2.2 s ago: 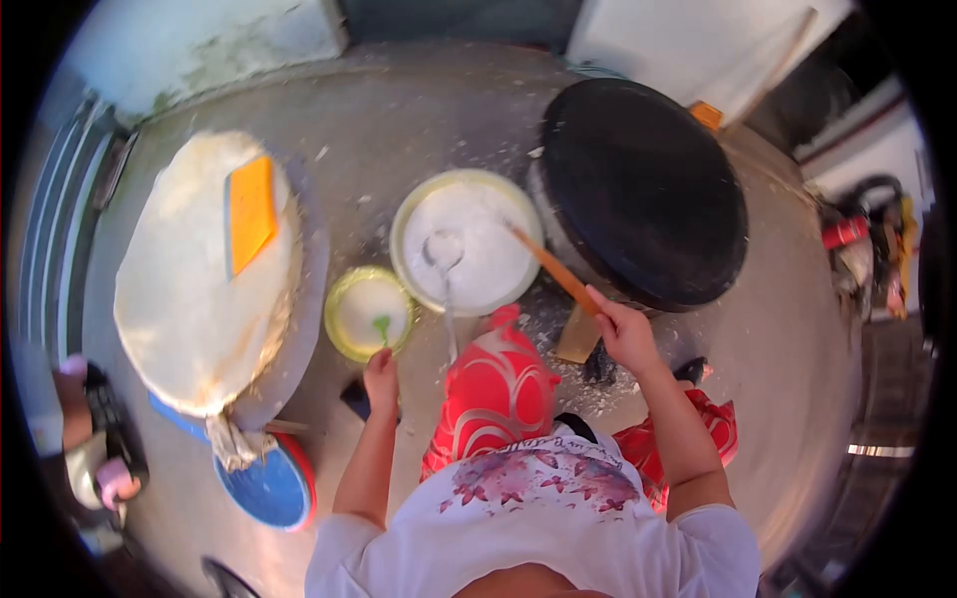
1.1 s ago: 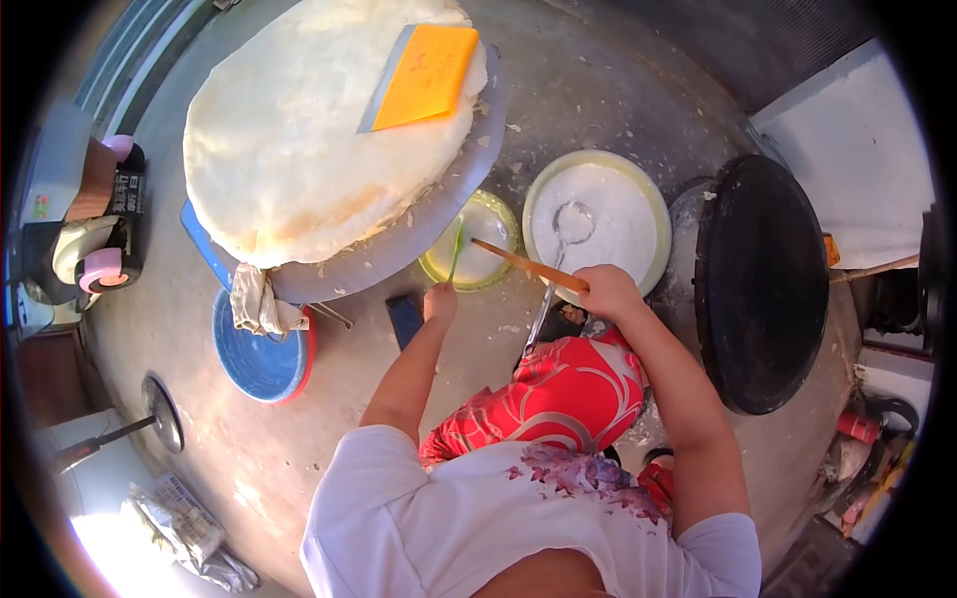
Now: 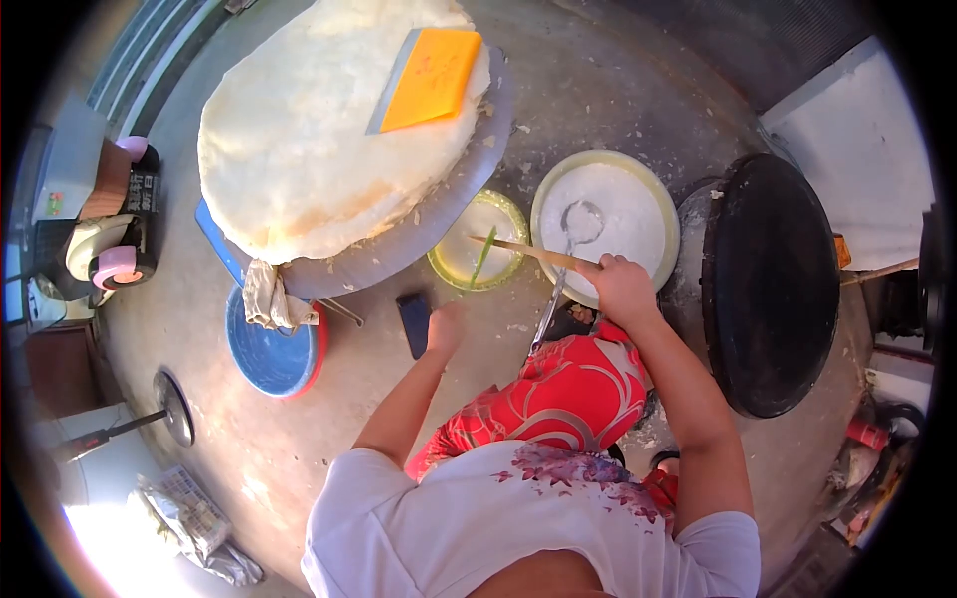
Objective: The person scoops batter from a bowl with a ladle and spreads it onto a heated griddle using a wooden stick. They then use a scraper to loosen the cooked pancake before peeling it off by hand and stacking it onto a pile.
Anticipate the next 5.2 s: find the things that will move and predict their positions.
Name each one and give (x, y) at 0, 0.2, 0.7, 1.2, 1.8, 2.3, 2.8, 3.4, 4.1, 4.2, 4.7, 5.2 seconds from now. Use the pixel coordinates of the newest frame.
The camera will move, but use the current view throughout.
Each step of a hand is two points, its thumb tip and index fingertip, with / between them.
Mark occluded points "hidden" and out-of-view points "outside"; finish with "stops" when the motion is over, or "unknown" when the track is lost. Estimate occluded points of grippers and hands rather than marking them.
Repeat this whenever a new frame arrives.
wooden spreading stick: (541, 254) (565, 247) (661, 272) (730, 334) (729, 344) (714, 350) (706, 343) (702, 339) (699, 338) (697, 338) (663, 355) (693, 333)
metal ladle: (562, 272) (562, 272) (562, 272) (590, 231) (577, 265) (591, 240) (594, 267) (603, 268) (575, 209) (575, 231) (569, 274) (587, 264)
green plastic brush: (483, 257) (471, 256) (524, 317) stops
left hand: (459, 306)/(461, 308) (454, 296)/(457, 300) (527, 299)/(526, 299) (591, 252)/(589, 264) (550, 279)/(546, 277) (567, 261)/(560, 254) (575, 292)/(567, 287) (588, 286)/(578, 280) (564, 224)/(556, 224) (558, 251)/(554, 260) (553, 295)/(559, 306) (565, 299)/(560, 295)
right hand: (601, 299)/(588, 272) (639, 313)/(625, 285) (684, 364)/(685, 341) (717, 439)/(722, 419) (713, 442)/(722, 422) (707, 441)/(715, 420) (700, 436)/(707, 416) (697, 432)/(704, 413) (695, 429)/(700, 410) (694, 430)/(699, 412) (680, 431)/(679, 415) (694, 420)/(695, 403)

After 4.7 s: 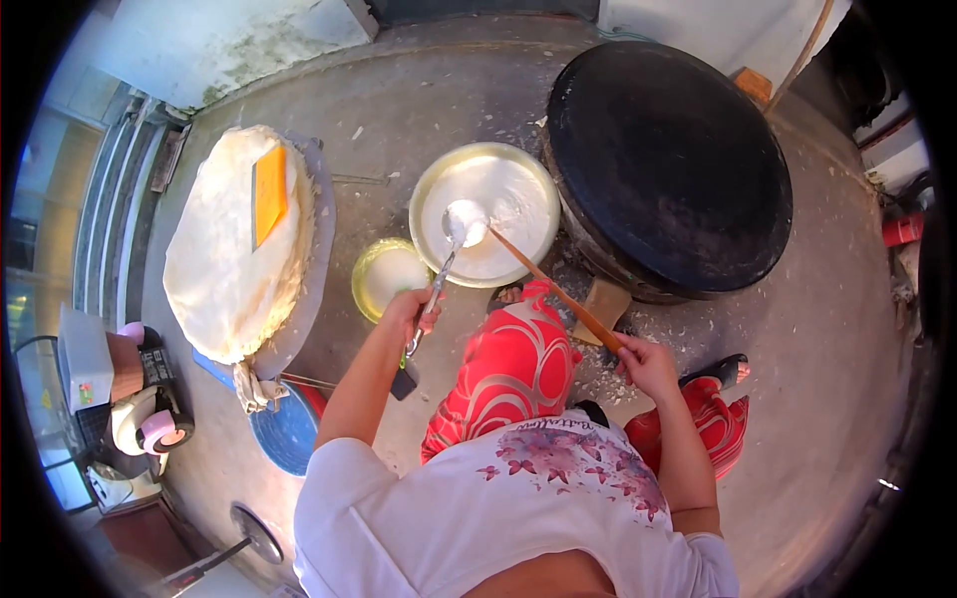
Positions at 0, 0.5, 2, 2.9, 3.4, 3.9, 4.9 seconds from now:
wooden spreading stick: (558, 290) (575, 253) (592, 251) (587, 251) (594, 241) (616, 241) (642, 149)
metal ladle: (444, 269) (457, 253) (466, 241) (478, 274) (446, 245) (451, 174) (566, 139)
left hand: (430, 292)/(442, 299) (442, 290)/(441, 290) (457, 275)/(466, 280) (469, 282)/(473, 289) (419, 289)/(436, 294) (423, 224)/(449, 223) (576, 167)/(573, 158)
right hand: (623, 352)/(615, 336) (631, 333)/(625, 316) (641, 344)/(638, 322) (642, 344)/(639, 323) (649, 336)/(640, 325) (661, 348)/(663, 331) (684, 229)/(682, 201)

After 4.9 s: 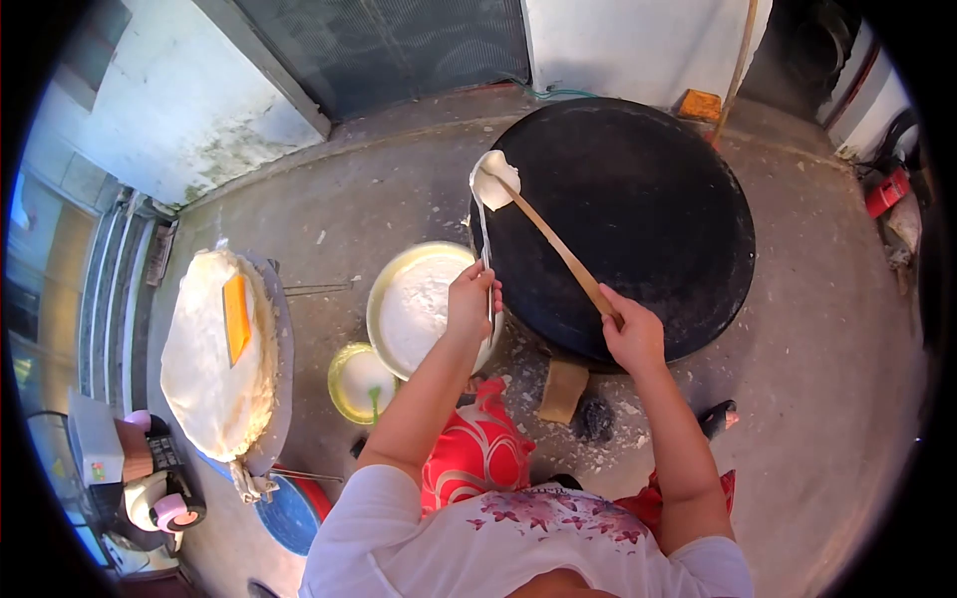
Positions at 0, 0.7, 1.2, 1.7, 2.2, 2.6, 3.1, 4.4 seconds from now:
wooden spreading stick: (553, 241) (566, 239) (558, 207) (531, 219) (566, 182) (576, 179) (543, 191) (600, 176)
metal ladle: (484, 239) (485, 206) (473, 149) (411, 288) (419, 344) stops
left hand: (491, 272)/(492, 259) (488, 232)/(491, 224) (461, 180)/(489, 168) (401, 325)/(421, 313) (410, 372)/(426, 362) stops
right hand: (610, 315)/(605, 286) (630, 325)/(626, 294) (609, 261)/(596, 234) (587, 273)/(580, 248) (615, 244)/(612, 218) (609, 237)/(607, 212) (586, 257)/(584, 228) (617, 231)/(626, 204)

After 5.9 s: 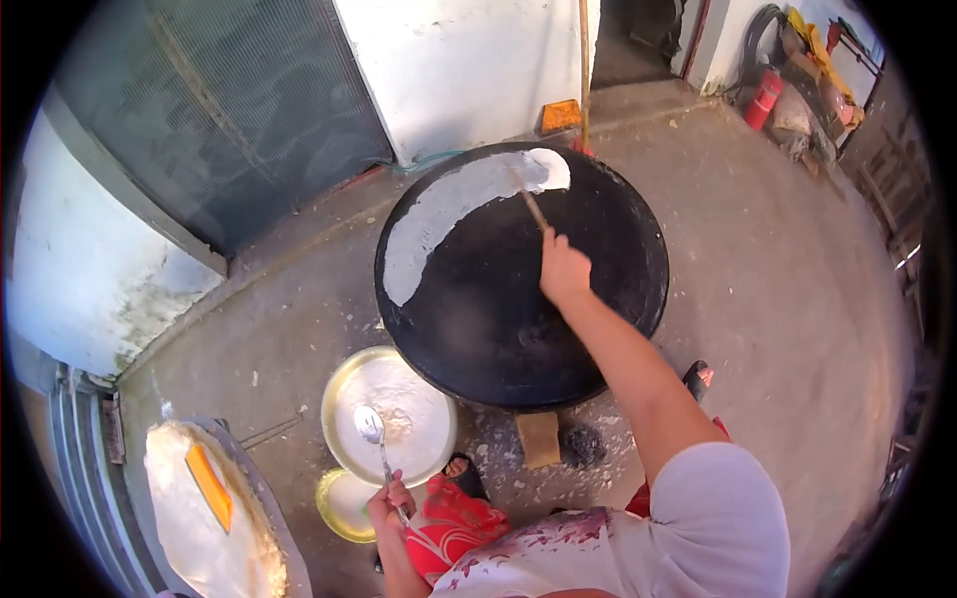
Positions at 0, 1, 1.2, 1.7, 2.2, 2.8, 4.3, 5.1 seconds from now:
wooden spreading stick: (534, 208) (616, 204) (615, 196) (569, 232) (597, 229) (556, 253) (513, 388) (422, 374)
metal ladle: (384, 460) (376, 472) (382, 468) (383, 467) (378, 473) (375, 476) (361, 484) (349, 492)
left hand: (386, 480)/(395, 472) (379, 491)/(389, 476) (386, 486)/(396, 472) (386, 488)/(398, 475) (381, 494)/(394, 481) (378, 494)/(392, 481) (364, 504)/(380, 494) (355, 511)/(369, 500)
right hand: (552, 257)/(557, 234) (645, 228)/(635, 222) (643, 233)/(634, 223) (600, 261)/(592, 254) (628, 274)/(622, 264) (586, 297)/(577, 287) (569, 443)/(565, 423) (440, 429)/(439, 388)

